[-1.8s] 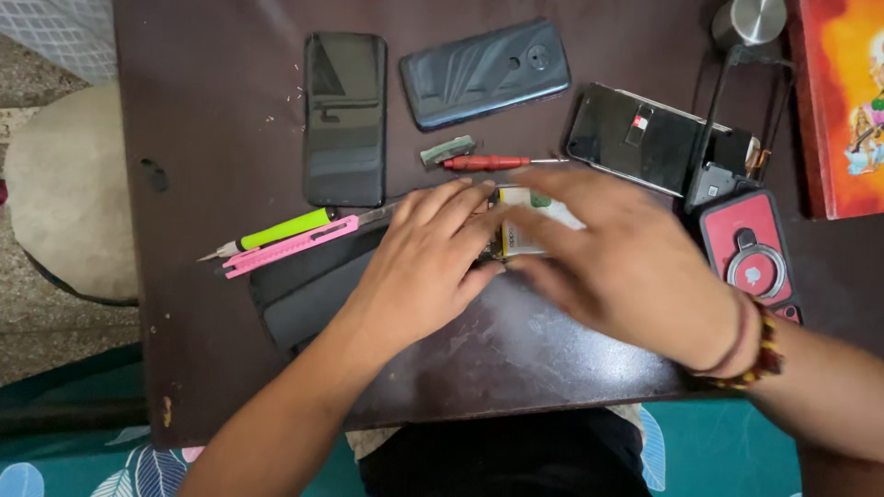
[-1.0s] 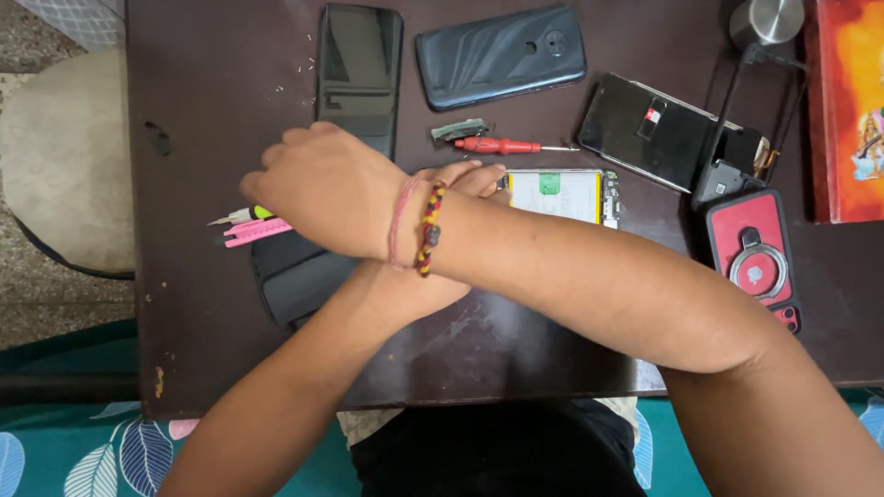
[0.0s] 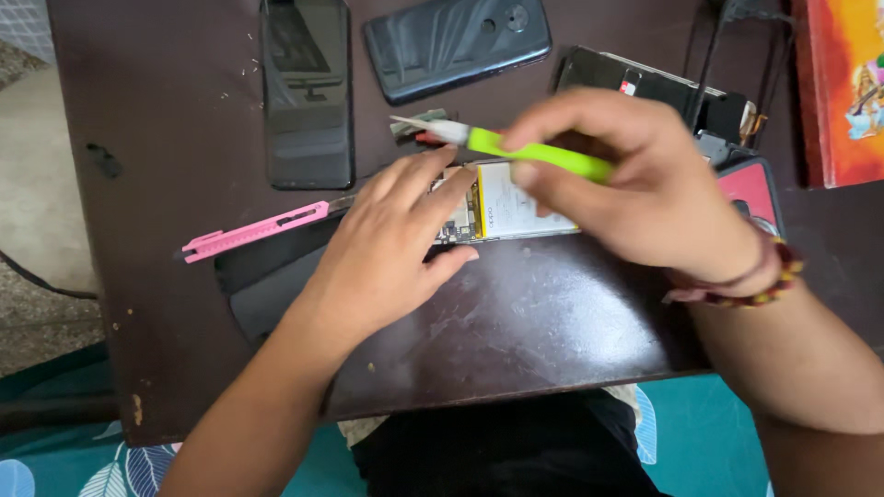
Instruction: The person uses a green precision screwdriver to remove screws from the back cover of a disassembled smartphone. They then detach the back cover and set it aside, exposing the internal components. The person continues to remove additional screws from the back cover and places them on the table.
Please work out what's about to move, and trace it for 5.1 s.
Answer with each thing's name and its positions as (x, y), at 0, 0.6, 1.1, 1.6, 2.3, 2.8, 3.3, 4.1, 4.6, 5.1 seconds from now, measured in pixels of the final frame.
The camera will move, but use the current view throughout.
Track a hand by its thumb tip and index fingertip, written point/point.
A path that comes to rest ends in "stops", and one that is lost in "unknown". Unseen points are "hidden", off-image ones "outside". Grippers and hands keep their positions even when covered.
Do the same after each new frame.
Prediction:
green precision screwdriver: (518, 149) (667, 149) (570, 228) (566, 279) (561, 267) hidden hidden hidden (559, 234) (556, 303)
opened smartphone with exposed battery: (508, 200) (504, 207) (518, 246) (510, 268) (508, 265) (506, 266) (506, 266) (506, 266) (506, 266) (513, 258)
left hand: (471, 260)/(467, 169) (448, 264)/(457, 160) (452, 245)/(477, 189) (434, 197)/(435, 170) (422, 216)/(412, 178) outside outside/(476, 496) outside/(494, 429) (496, 268)/(467, 255) (486, 258)/(490, 213)
right hand: (524, 182)/(508, 147) (638, 180)/(617, 169) (542, 262)/(555, 201) (547, 305)/(538, 272) (550, 303)/(543, 270) outside/(652, 482) (461, 403)/(435, 349) (491, 416)/(457, 360) (542, 267)/(549, 220) (546, 339)/(532, 297)

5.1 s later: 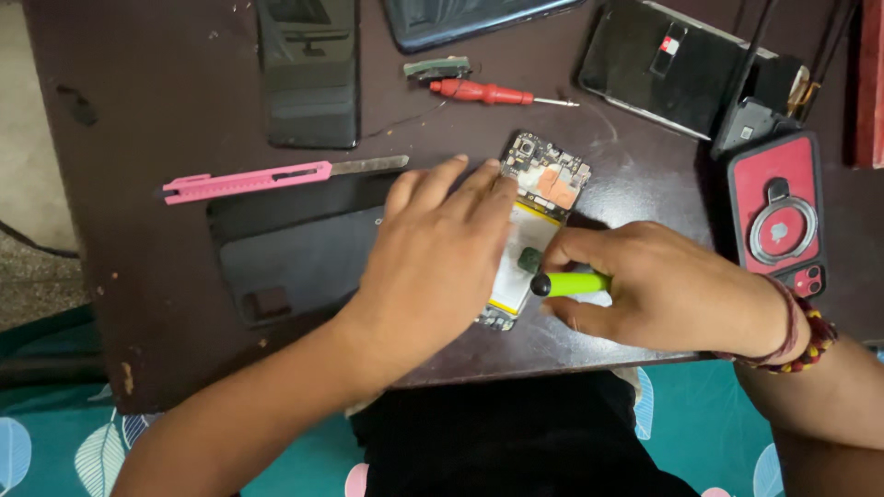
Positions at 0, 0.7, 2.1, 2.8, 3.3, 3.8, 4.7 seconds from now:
green precision screwdriver: (575, 283) (583, 225) (599, 207) (595, 205) (592, 205) (585, 209) (611, 194)
opened smartphone with exposed battery: (528, 232) (505, 224) (498, 226) (499, 224) (500, 225) (499, 226) (489, 229)
black smartphone: (309, 64) (309, 64) (321, 63) (106, 41) (127, 43) (114, 85) (114, 85)
left hand: (499, 232)/(505, 183) (464, 227)/(493, 167) (353, 120)/(247, 9) (165, 83)/(66, 17) (149, 91)/(70, 13) (379, 36)/outside (387, 144)/(391, 126)
right hand: (559, 319)/(546, 274) (558, 248)/(549, 201) (560, 225)/(562, 187) (559, 226)/(557, 188) (561, 228)/(557, 186) (555, 232)/(552, 192) (572, 205)/(573, 181)

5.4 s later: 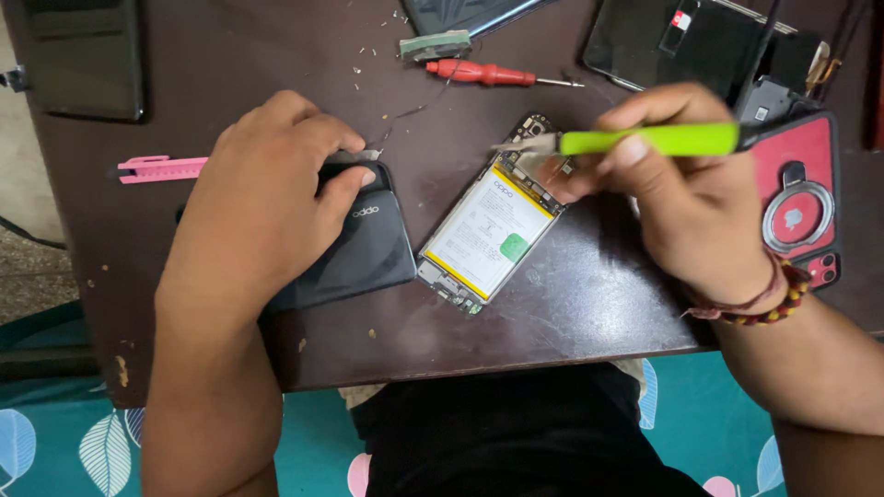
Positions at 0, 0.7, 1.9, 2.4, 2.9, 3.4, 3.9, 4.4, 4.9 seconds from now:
green precision screwdriver: (628, 141) (546, 164) (520, 181) (611, 129) (550, 192) (539, 197) (560, 178) (783, 123) (849, 235)
pink utility knife: (173, 168) (208, 160) (277, 159) (211, 177) stops
dark Oppo back cover: (345, 255) (362, 264) (420, 291) (364, 274) (250, 269) stops
black phone case: (366, 177) (225, 195) (283, 195) (244, 206) stops
red iPhone in ring case: (796, 204) (796, 204) (796, 204) (796, 204) (796, 204) (796, 204) (796, 204) (756, 186) (822, 188)
left hand: (364, 178)/(354, 148) (394, 182)/(391, 182) (433, 230)/(433, 229) (399, 194)/(402, 164) (517, 260)/(507, 237) (478, 217)/(484, 206) (437, 177)/(436, 162) (439, 183)/(434, 168) (457, 189)/(451, 156)
right hand: (634, 147)/(618, 129) (532, 208)/(519, 183) (508, 229)/(518, 202) (587, 181)/(614, 153) (530, 243)/(553, 221) (541, 238)/(542, 232) (551, 213)/(552, 199) (703, 185)/(746, 149) (756, 223)/(815, 199)

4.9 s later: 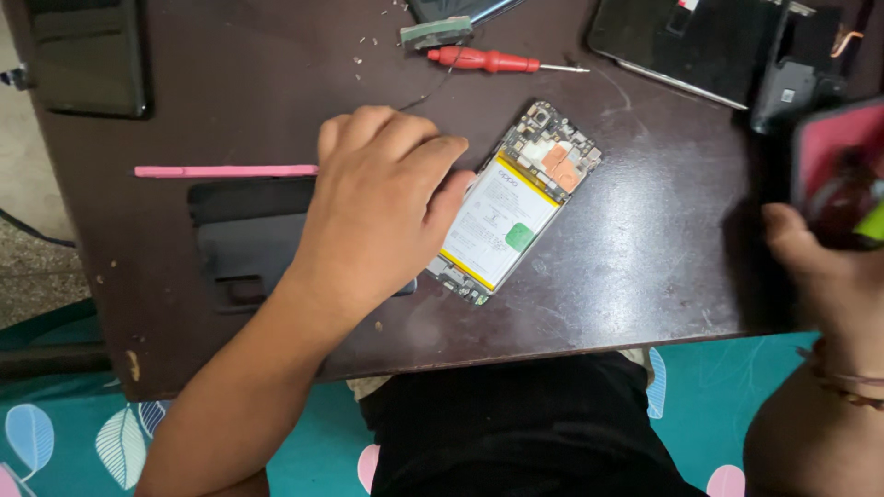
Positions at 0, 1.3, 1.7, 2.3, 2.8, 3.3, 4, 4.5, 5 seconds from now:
green precision screwdriver: (873, 221) (865, 129) (846, 87) (749, 105) (636, 126) (681, 54) (785, 34) (790, 36) (795, 38)
red iPhone in ring case: (845, 173) (753, 213) stops
black phone mid-frame: (801, 62) (801, 62) (806, 55) (704, 105) (513, 198) (540, 173) (511, 131) (497, 152) (511, 191)
left hand: (467, 180)/(460, 147) (490, 219)/(491, 172) (516, 281)/(517, 156) (485, 263)/(525, 180) (471, 199)/(451, 122) (454, 195)/(488, 136) (452, 155)/(456, 105) (432, 144)/(457, 105) (449, 151)/(478, 134)
right hand: (774, 210)/(837, 184) (764, 123)/(770, 114) (766, 93)/(787, 74) (800, 118)/(822, 96) (646, 209)/(641, 166) (653, 145)/(681, 99) (750, 40)/(768, 11) (761, 63)/(785, 36) (746, 87)/(773, 63)

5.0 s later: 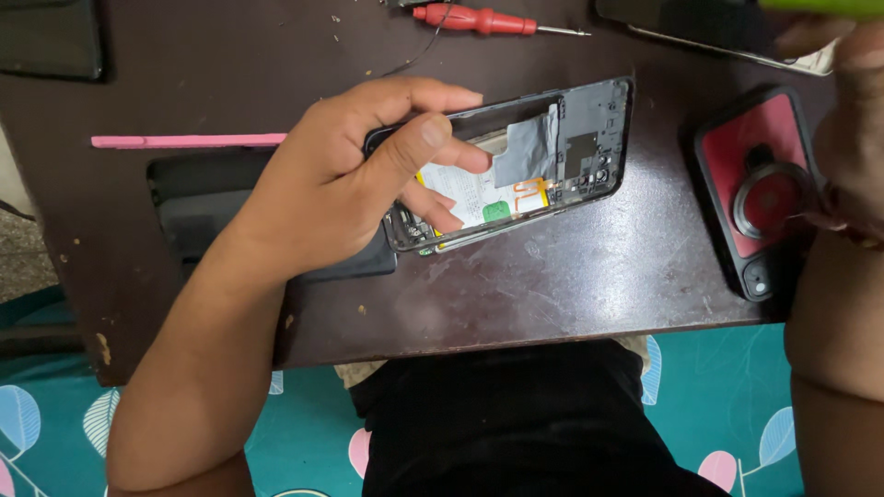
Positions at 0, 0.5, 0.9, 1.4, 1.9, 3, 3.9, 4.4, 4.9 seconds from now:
green precision screwdriver: (815, 4) (829, 24) (841, 41) (858, 65) (705, 253) (673, 249) (617, 275) stops
black phone mid-frame: (500, 163) (502, 168) (504, 167) (512, 167) (544, 168) stops
left hand: (435, 122)/(469, 104) (453, 155)/(445, 92) (454, 171)/(451, 101) (480, 195)/(479, 105) (512, 256)/(530, 108) (509, 254)/(540, 124) (503, 255)/(536, 125) stops
right hand: (759, 59)/(789, 33) (770, 68)/(804, 44) (774, 74)/(810, 53) (747, 141)/(796, 125) (639, 234)/(681, 229) (611, 235)/(648, 233) (570, 244)/(594, 252) (572, 244)/(596, 253) (578, 242)/(600, 251)

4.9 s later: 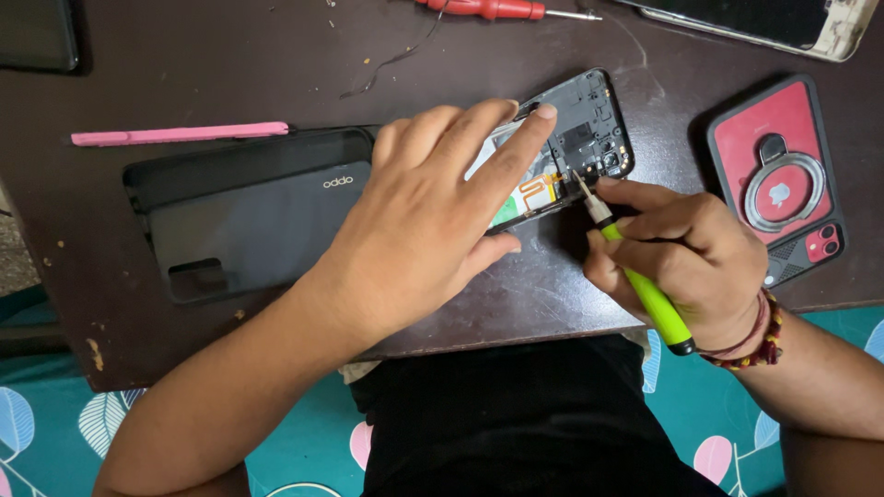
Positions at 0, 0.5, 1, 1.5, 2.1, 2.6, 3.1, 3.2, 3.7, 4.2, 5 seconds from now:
green precision screwdriver: (634, 268) (615, 268) (637, 263) (644, 257) (625, 267) (652, 265) (645, 263) (639, 261) (629, 264) (645, 264) (681, 239)
right hand: (587, 235)/(611, 244) (572, 244)/(588, 252) (586, 230)/(617, 237) (586, 236)/(615, 240) (576, 252)/(591, 250) (593, 227)/(633, 227) (588, 224)/(623, 229) (585, 227)/(618, 235) (577, 235)/(605, 242) (588, 229)/(626, 231) (631, 194)/(634, 162)

